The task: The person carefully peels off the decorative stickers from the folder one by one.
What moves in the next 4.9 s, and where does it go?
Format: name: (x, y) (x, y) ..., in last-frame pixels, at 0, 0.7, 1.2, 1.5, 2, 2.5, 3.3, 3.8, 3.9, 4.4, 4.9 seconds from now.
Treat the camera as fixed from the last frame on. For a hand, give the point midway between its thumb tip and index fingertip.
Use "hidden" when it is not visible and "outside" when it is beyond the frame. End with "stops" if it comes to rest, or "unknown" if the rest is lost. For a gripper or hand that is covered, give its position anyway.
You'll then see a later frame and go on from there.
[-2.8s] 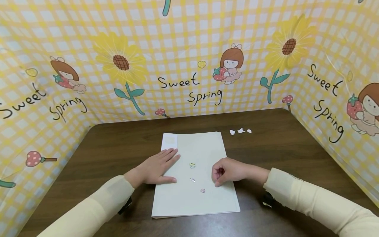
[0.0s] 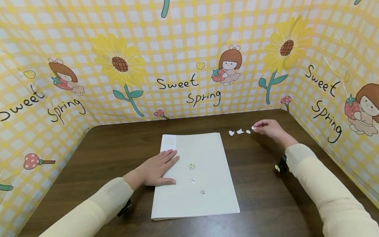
right hand: (246, 128) (246, 130) (247, 131) (247, 132) (246, 132) (247, 132) (243, 127) (225, 130) (221, 131) (202, 141) (188, 156)

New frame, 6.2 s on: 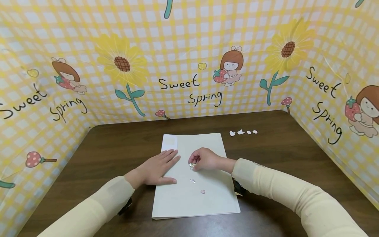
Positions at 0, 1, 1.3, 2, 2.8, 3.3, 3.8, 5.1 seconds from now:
yellow-green patterned sticker: (192, 166) (193, 166) (193, 165) (200, 156) (211, 144) (224, 137) (240, 129) (263, 130)
right hand: (185, 166) (187, 165) (187, 164) (195, 154) (206, 145) (219, 137) (235, 129) (256, 129)

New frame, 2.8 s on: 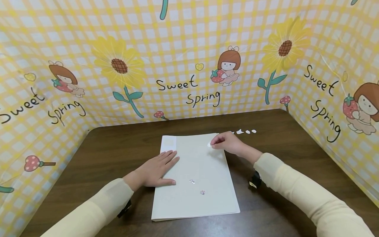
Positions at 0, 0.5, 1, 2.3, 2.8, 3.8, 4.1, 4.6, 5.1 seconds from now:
yellow-green patterned sticker: (210, 145) (222, 137) (238, 128) (261, 129) stops
right hand: (205, 145) (218, 137) (233, 129) (255, 128) (254, 130) (254, 131) (254, 131) (254, 130) (251, 126)

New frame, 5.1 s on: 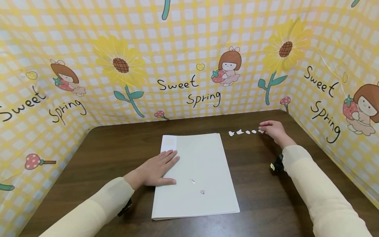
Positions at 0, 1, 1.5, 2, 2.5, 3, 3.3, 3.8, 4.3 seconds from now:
right hand: (251, 126) (206, 159) (197, 182) (195, 191) (194, 193) (195, 191) (196, 191) (196, 190) (198, 184)

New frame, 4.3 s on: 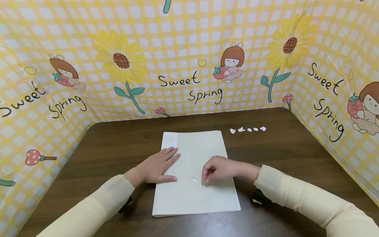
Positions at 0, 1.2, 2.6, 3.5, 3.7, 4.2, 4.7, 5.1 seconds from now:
small pink sticker: (204, 184) (225, 146) (235, 137) stops
right hand: (199, 181) (219, 146) (228, 138) (228, 138) (228, 137) (222, 139) (202, 158) (191, 172)

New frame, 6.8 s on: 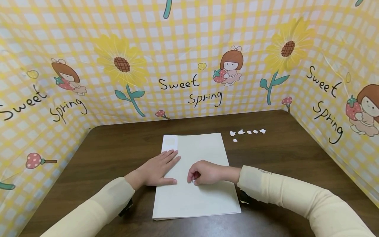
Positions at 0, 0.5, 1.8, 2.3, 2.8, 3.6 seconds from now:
small silvery patterned sticker: (194, 182) (193, 184) (204, 169) (217, 153) (233, 141) (243, 140)
right hand: (186, 182) (187, 183) (199, 167) (211, 152) (226, 140) (236, 139)

